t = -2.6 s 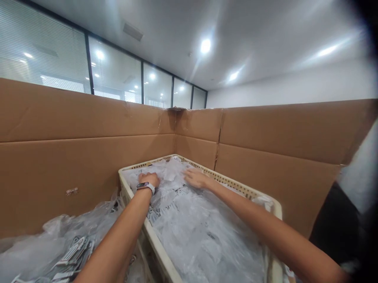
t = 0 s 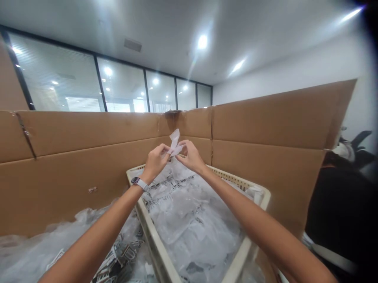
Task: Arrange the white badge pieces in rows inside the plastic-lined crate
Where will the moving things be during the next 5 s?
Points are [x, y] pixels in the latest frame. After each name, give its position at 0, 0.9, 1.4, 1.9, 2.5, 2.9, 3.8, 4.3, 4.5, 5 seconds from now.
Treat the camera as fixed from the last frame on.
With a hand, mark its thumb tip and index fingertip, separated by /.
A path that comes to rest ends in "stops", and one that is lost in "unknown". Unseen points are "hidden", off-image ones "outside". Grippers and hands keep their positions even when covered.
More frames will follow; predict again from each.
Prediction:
small translucent plastic sheet: [175, 141] [165, 166] [156, 162] [158, 171] hidden hidden hidden hidden hidden hidden
translucent plastic liner sheet: [177, 150] [176, 179] [166, 184] [171, 183] [171, 183] [167, 190] stops
left hand: [172, 150]/[171, 152] [169, 171]/[165, 169] [161, 168]/[158, 167] [161, 177]/[158, 175] [175, 195]/[172, 190] [168, 191]/[166, 189] [158, 171]/[156, 168] [149, 160]/[151, 160] [153, 185]/[154, 186] [159, 190]/[149, 200]
right hand: [177, 155]/[179, 146] [185, 187]/[179, 173] [176, 186]/[171, 184] [175, 182]/[172, 179] [178, 173]/[175, 172] [171, 190]/[168, 186] [178, 176]/[176, 176] [179, 167]/[175, 167] [179, 168]/[175, 168] [171, 184]/[170, 182]

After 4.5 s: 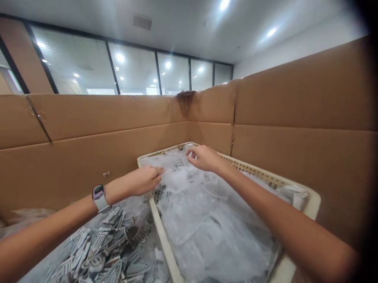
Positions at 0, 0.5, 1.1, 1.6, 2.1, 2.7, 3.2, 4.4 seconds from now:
translucent plastic liner sheet: [175, 179] [175, 179] [172, 186] [172, 187] [171, 185] [177, 183] stops
left hand: [161, 174]/[163, 175] [167, 180]/[156, 190] [160, 195]/[167, 195] [167, 198]/[167, 189] [164, 177]/[162, 175] [157, 171]/[155, 167] [160, 173]/[160, 167] [156, 168]/[152, 166]
right hand: [190, 157]/[186, 157] [180, 174]/[180, 172] [181, 193]/[179, 188] [181, 197]/[178, 189] [182, 197]/[179, 190] [186, 176]/[182, 176] stops

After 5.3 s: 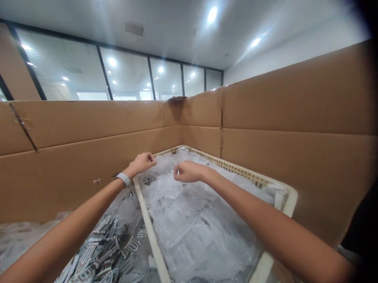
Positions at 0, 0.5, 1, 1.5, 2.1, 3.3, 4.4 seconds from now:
small translucent plastic sheet: hidden hidden hidden hidden [175, 156] [168, 138] [171, 159]
left hand: [158, 162]/[154, 161] [151, 165]/[150, 162] [160, 180]/[159, 178] [161, 169]/[159, 168] [160, 167]/[159, 167] [159, 166]/[157, 167] [152, 163]/[150, 160]
right hand: [178, 178]/[176, 180] [181, 175]/[178, 178] [193, 156]/[190, 158] [176, 156]/[181, 156] [179, 160]/[182, 162] [173, 136]/[174, 138] [169, 161]/[171, 158]

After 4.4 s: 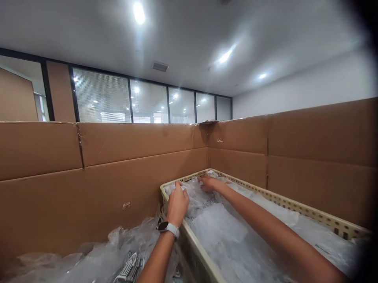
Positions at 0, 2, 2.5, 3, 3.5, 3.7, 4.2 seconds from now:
left hand: [186, 189]/[183, 185] [213, 214]/[207, 204] [212, 192]/[207, 188] [221, 204]/[219, 198] [220, 210]/[215, 205] [219, 210]/[214, 205] [218, 205]/[214, 201]
right hand: [199, 187]/[199, 183] [216, 202]/[212, 203] [219, 190]/[213, 188] [229, 200]/[221, 192] [230, 203]/[225, 193] stops

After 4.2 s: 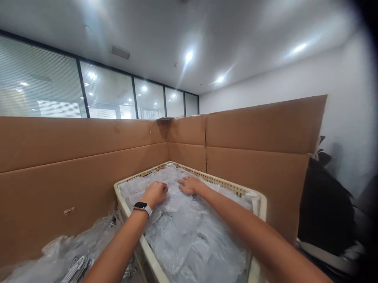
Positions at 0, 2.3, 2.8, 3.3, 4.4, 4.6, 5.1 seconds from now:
left hand: [169, 192]/[167, 189] outside outside outside/[101, 278] outside outside unknown

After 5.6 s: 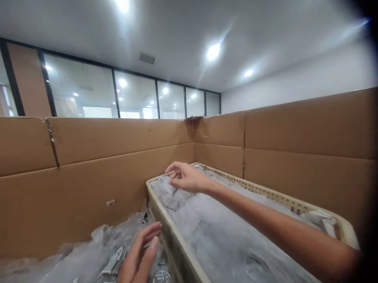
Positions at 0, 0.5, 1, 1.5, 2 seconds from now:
white shield-shaped badge piece: [172, 177] [158, 187] [155, 184] hidden hidden
left hand: [153, 234]/[158, 223] [166, 232]/[170, 214] [167, 233]/[170, 213] [123, 242]/[124, 234] [119, 261]/[115, 255]
right hand: [172, 186]/[166, 176] [156, 185]/[160, 185] [156, 187]/[159, 185] [170, 188]/[170, 189] [180, 198]/[179, 198]

